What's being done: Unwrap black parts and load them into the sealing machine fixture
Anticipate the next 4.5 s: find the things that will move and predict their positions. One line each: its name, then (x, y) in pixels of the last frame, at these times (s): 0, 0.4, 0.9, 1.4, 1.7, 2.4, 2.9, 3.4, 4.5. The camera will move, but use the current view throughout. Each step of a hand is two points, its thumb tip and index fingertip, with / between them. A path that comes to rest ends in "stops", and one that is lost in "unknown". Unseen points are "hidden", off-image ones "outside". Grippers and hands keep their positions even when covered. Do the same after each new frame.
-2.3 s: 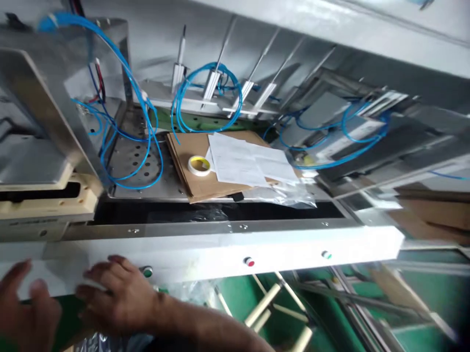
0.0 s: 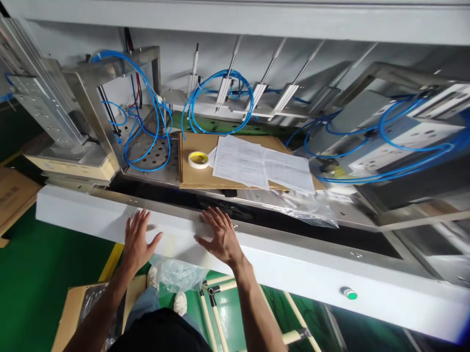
left hand: (159, 231)/(150, 212) (129, 238)/(121, 225) unknown
right hand: (198, 237)/(201, 211) (194, 241)/(202, 218) (158, 321)/(154, 318) (136, 341)/(137, 330) (109, 340)/(112, 331) (109, 337)/(108, 333) outside outside outside

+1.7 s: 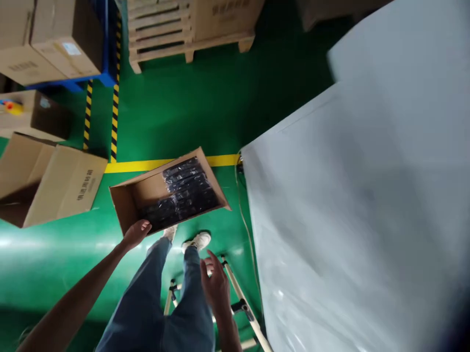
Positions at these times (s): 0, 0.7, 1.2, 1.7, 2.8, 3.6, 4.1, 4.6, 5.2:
long black plastic part: hidden (163, 209) (163, 250) (187, 325) outside (184, 351) (181, 345) outside (170, 343)
clear plastic wrap: hidden (164, 209) (165, 242) (190, 312) (185, 345) (187, 344) (185, 350) outside (175, 333)
left hand: (151, 224)/(149, 226) (157, 211)/(155, 207) (160, 257)/(160, 256) (184, 331)/(181, 321) outside/(174, 345) outside/(178, 350) outside/(177, 336) outside outside/(168, 346)
right hand: (202, 259)/(204, 249) (186, 222)/(187, 219) (183, 247)/(182, 238) (191, 325)/(198, 308) outside/(186, 333) (201, 344)/(195, 326) outside/(201, 332) (214, 350)/(210, 333) outside/(178, 350)

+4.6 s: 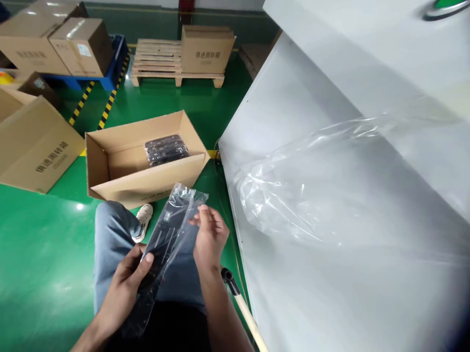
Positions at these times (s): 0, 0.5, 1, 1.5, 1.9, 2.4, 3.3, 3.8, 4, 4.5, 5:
long black plastic part: (159, 256) (147, 223) (138, 226) (123, 226) (130, 233) (151, 243) (147, 251) (138, 260) (141, 260) (148, 264) (127, 260)
clear plastic wrap: (167, 244) (154, 212) (150, 221) (136, 221) (144, 231) (164, 240) (165, 244) (163, 253) (168, 250) (175, 249) (165, 245)
left hand: (151, 251)/(149, 260) (147, 235)/(142, 233) (135, 226)/(134, 231) (121, 217)/(121, 226) (127, 217)/(135, 222) (148, 232)/(151, 228) (153, 233)/(159, 241) (136, 232)/(157, 237) (137, 235)/(157, 238) (148, 245)/(158, 251) (119, 234)/(150, 241)
right hand: (205, 202)/(198, 208) (153, 233)/(155, 239) (154, 237)/(159, 233) (151, 249)/(158, 252) (164, 256)/(170, 254) (174, 217)/(174, 211) (188, 215)/(178, 218) (191, 212)/(181, 216) (193, 212)/(184, 214) (199, 194)/(195, 201) (217, 188)/(202, 191)

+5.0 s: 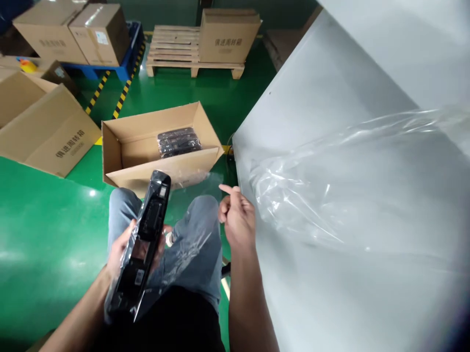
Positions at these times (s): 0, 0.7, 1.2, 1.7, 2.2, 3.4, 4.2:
long black plastic part: (142, 244) (145, 228) (158, 226) (166, 229) (164, 235) (153, 249) (158, 240)
clear plastic wrap: (180, 235) (176, 215) (179, 216) (186, 190) (191, 193) (165, 220) (169, 219)
left hand: (136, 220)/(164, 229) (151, 220)/(156, 217) (166, 227)/(158, 214) (173, 240)/(174, 226) (166, 238)/(161, 238) (158, 261)/(165, 237) (159, 254)/(160, 229)
right hand: (236, 183)/(218, 185) (195, 215)/(197, 214) (202, 207)/(206, 201) (165, 197)/(162, 207) (154, 196)/(153, 209) (190, 199)/(186, 201) (186, 181)/(188, 172)

